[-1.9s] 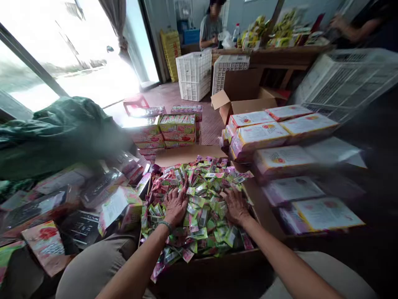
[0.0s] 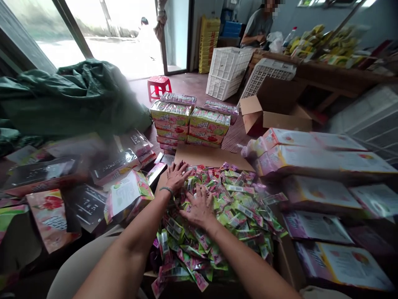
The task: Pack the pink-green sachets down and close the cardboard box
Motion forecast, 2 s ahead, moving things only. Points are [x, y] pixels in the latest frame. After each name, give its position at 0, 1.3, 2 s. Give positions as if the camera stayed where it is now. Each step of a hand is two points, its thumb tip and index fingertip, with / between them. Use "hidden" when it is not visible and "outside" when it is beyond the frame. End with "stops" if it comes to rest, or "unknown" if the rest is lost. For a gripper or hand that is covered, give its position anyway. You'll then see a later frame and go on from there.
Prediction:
pile of pink-green sachets: [216, 223] [210, 219] [201, 213]
left hand: [186, 172]/[187, 165] [235, 241]/[240, 219] [224, 239]/[228, 220]

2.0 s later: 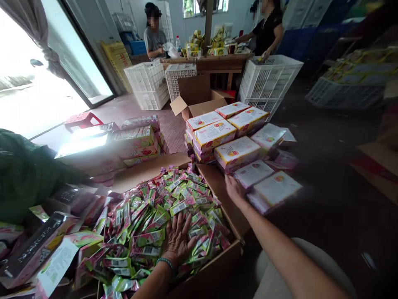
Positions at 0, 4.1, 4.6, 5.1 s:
large brown cardboard box: [171, 233] [181, 236] [181, 244] [180, 246]
pile of pink-green sachets: [162, 228] [172, 233] stops
left hand: [193, 236]/[190, 216] outside/[125, 297] [94, 261]/[95, 249] [108, 244]/[103, 249]
right hand: [223, 180]/[222, 179] [205, 208]/[202, 188] stops

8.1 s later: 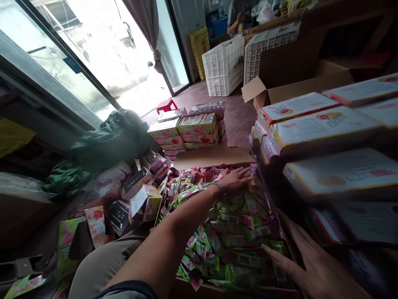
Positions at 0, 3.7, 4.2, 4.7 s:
large brown cardboard box: [224, 233] [220, 242] [214, 242] [212, 240]
pile of pink-green sachets: [221, 226] [213, 222] stops
left hand: [248, 176]/[250, 169] [146, 223]/[151, 222] unknown
right hand: [272, 242]/[271, 205] [273, 224]/[265, 203] [269, 224]/[268, 199] [248, 226]/[259, 201]

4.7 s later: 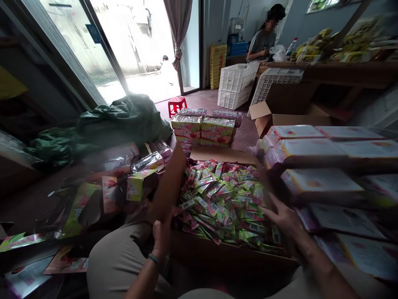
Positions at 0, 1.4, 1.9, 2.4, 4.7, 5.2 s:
large brown cardboard box: [224, 218] [220, 206] [221, 207] [222, 229] [216, 209] [218, 213]
right hand: [259, 206]/[265, 192] [245, 215]/[251, 205] [280, 242]/[293, 246] [293, 278]/[289, 262] [260, 179]/[261, 186] [287, 180]/[266, 186]

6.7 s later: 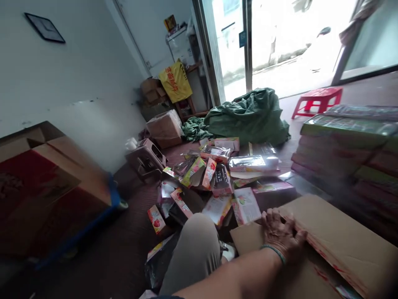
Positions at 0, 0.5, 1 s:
large brown cardboard box: [323, 257] [298, 241] outside
left hand: [312, 234]/[294, 213] [304, 226]/[279, 210] [283, 215]/[270, 206]

